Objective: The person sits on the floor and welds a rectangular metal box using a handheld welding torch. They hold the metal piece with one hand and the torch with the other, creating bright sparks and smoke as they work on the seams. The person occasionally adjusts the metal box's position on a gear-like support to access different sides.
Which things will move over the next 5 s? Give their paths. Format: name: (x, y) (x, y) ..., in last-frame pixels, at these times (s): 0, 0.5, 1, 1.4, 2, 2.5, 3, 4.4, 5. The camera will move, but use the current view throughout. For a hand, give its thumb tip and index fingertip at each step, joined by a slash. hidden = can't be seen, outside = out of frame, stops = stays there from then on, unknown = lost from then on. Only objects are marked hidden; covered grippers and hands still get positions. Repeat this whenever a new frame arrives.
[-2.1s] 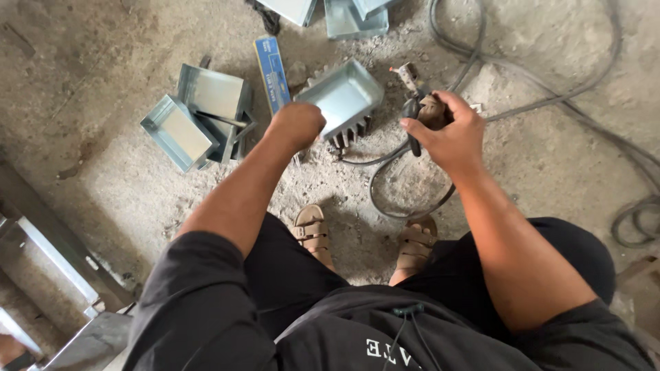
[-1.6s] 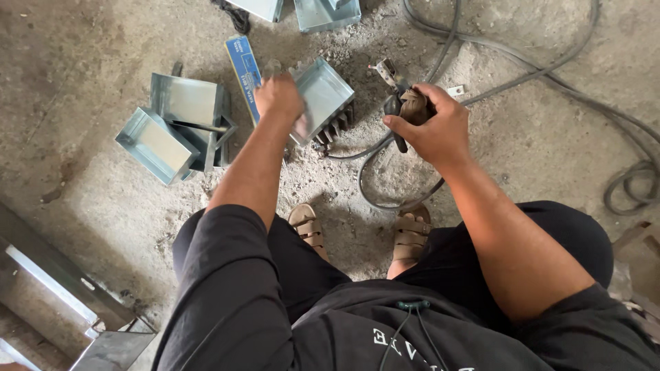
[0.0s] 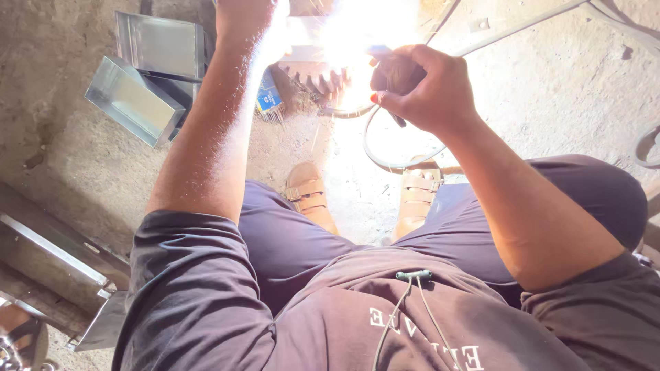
welding torch (electrode holder): (394, 70) (405, 56) (404, 58) (408, 52) (404, 46) (399, 55) (401, 58) (422, 37) (407, 56)
rectangular sheet-metal box: hidden hidden (315, 33) (300, 32) (318, 41) (322, 39) (323, 41) (297, 34) (320, 45)
right hand: (376, 97)/(393, 55) (380, 83)/(406, 35) (381, 85)/(411, 39) (386, 75)/(417, 32) (377, 74)/(416, 31) (376, 81)/(409, 40) (378, 82)/(410, 45) (399, 63)/(436, 31) (384, 85)/(418, 46)

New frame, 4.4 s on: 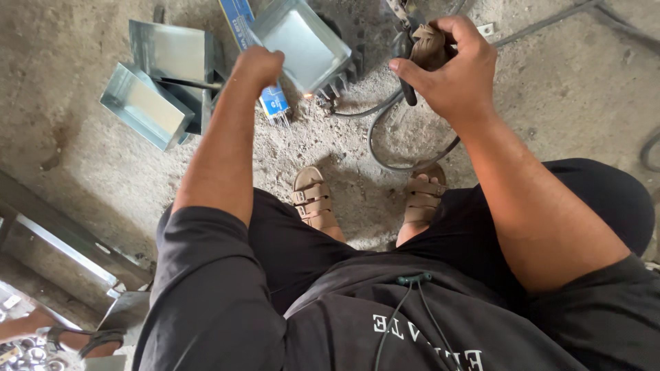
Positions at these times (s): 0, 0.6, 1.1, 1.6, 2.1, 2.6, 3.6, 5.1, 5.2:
welding torch (electrode holder): (419, 41) (405, 60) (399, 74) (397, 72) (397, 77) (404, 99) (394, 82) (439, 50) (439, 51)
rectangular sheet-metal box: (299, 43) (321, 53) (321, 46) (324, 45) (327, 44) (326, 43) (326, 41) (327, 22) (319, 14)
left hand: (281, 52)/(271, 62) (302, 64)/(305, 33) (296, 41)/(301, 30) (297, 46)/(297, 25) (300, 48)/(300, 30) (298, 45)/(296, 23) (302, 44)/(296, 20) (322, 35)/outside (311, 44)/(314, 25)
right hand: (397, 66)/(431, 34) (383, 88)/(415, 50) (381, 100)/(408, 58) (381, 99)/(406, 59) (386, 108)/(405, 68) (400, 86)/(404, 90) (376, 107)/(406, 75) (440, 33)/(438, 41) (444, 32)/(435, 39)

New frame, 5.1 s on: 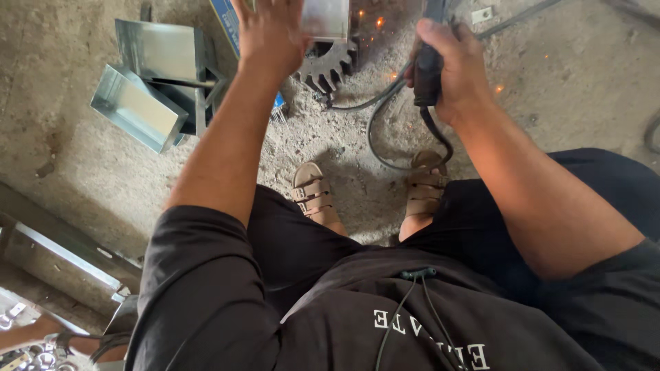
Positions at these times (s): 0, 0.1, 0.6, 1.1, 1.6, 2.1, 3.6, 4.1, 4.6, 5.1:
welding torch (electrode holder): (430, 41) (430, 42) (405, 37) (390, 49) (391, 49) (397, 55) (408, 34) (400, 37) (404, 30) (398, 32)
rectangular sheet-metal box: (315, 16) (306, 9) (312, 33) (313, 32) (318, 32) hidden outside stops
rectangular sheet-metal box: (137, 108) (137, 108) (137, 108) (137, 108) (137, 108) (137, 108) (137, 108) (118, 113) outside (295, 52)
left hand: (310, 30)/outside (299, 40)/(302, 20) (292, 48)/(292, 8) (296, 35)/(294, 14) (300, 40)/(297, 17) (301, 38)/(294, 13) outside (163, 105)/(154, 114) (182, 46)/(176, 38) (291, 55)/(281, 36)
right hand: (431, 24)/(429, 32) (435, 22)/(426, 30) (389, 57)/(419, 13) (371, 84)/(402, 30) (370, 83)/(402, 30) (378, 83)/(402, 37) (393, 53)/(424, 21) (386, 59)/(414, 24) (388, 54)/(418, 19) (385, 56)/(412, 17)

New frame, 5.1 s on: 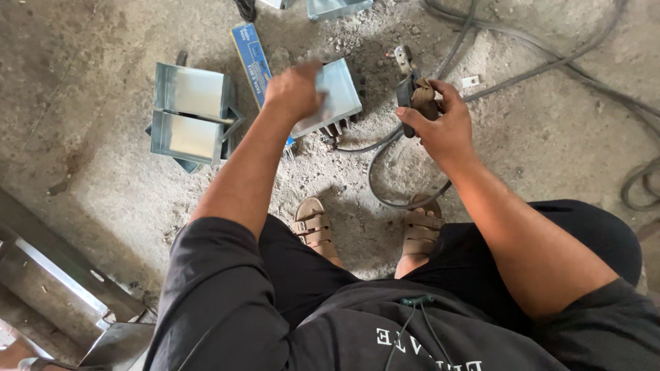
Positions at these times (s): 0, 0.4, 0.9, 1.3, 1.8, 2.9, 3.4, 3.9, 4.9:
welding torch (electrode holder): (415, 95) (413, 92) (398, 99) (391, 103) (395, 102) (400, 106) (406, 99) (412, 91) (408, 95)
rectangular sheet-metal box: (322, 97) (317, 84) (325, 85) (323, 76) (328, 79) hidden hidden (329, 93) (342, 86)
left hand: (318, 99)/(312, 82) (294, 78)/(295, 66) (304, 88)/(308, 64) (308, 89)/(304, 65) (315, 87)/(303, 69) unknown
right hand: (402, 113)/(428, 85) (398, 110)/(425, 83) (383, 118)/(408, 86) (376, 131)/(403, 91) (377, 127)/(407, 86) (381, 127)/(405, 89) (391, 120)/(418, 94) (395, 111)/(431, 73) (388, 118)/(420, 82)

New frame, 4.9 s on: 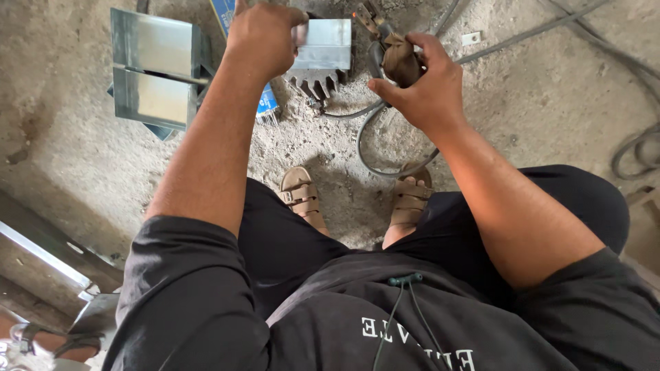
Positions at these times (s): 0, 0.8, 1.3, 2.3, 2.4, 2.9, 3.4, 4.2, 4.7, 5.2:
welding torch (electrode holder): (394, 55) (394, 63) (411, 52) (415, 49) (414, 48) (407, 52) (395, 66) (390, 71) (389, 73) (409, 53)
rectangular sheet-metal box: (319, 44) (322, 47) (324, 46) (306, 41) (301, 44) (321, 43) (312, 36) (312, 33) (313, 43) hidden
left hand: (286, 48)/(302, 27) (289, 43)/(289, 29) (289, 44)/(298, 21) (286, 59)/(271, 81) (282, 60)/(275, 79) (305, 46)/(309, 25) (289, 38)/(287, 20) (297, 41)/(280, 26) (296, 41)/(279, 28) unknown
right hand: (371, 83)/(408, 38) (375, 88)/(407, 48) (389, 72)/(420, 37) (396, 66)/(427, 35) (396, 67)/(427, 33) (389, 70)/(423, 32) (375, 89)/(409, 49) (371, 97)/(401, 55) (371, 97)/(399, 60) (388, 75)/(421, 39)

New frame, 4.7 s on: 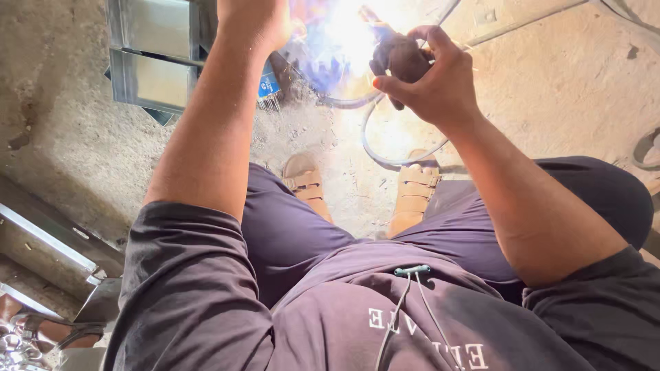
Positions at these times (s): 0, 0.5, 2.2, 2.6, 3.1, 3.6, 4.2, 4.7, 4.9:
welding torch (electrode holder): (397, 55) (419, 31) (416, 26) (418, 18) (407, 31) (404, 34) (407, 37) (425, 16) (449, 8)
rectangular sheet-metal box: (318, 25) hidden outside (312, 11) (328, 18) (331, 16) (331, 9) stops
right hand: (378, 81)/(409, 40) (396, 56)/(432, 15) (397, 48)/(430, 10) (399, 45)/(434, 6) (384, 55)/(423, 11) (382, 60)/(420, 14) (386, 58)/(418, 21) (408, 38)/(432, 2) (429, 10)/outside

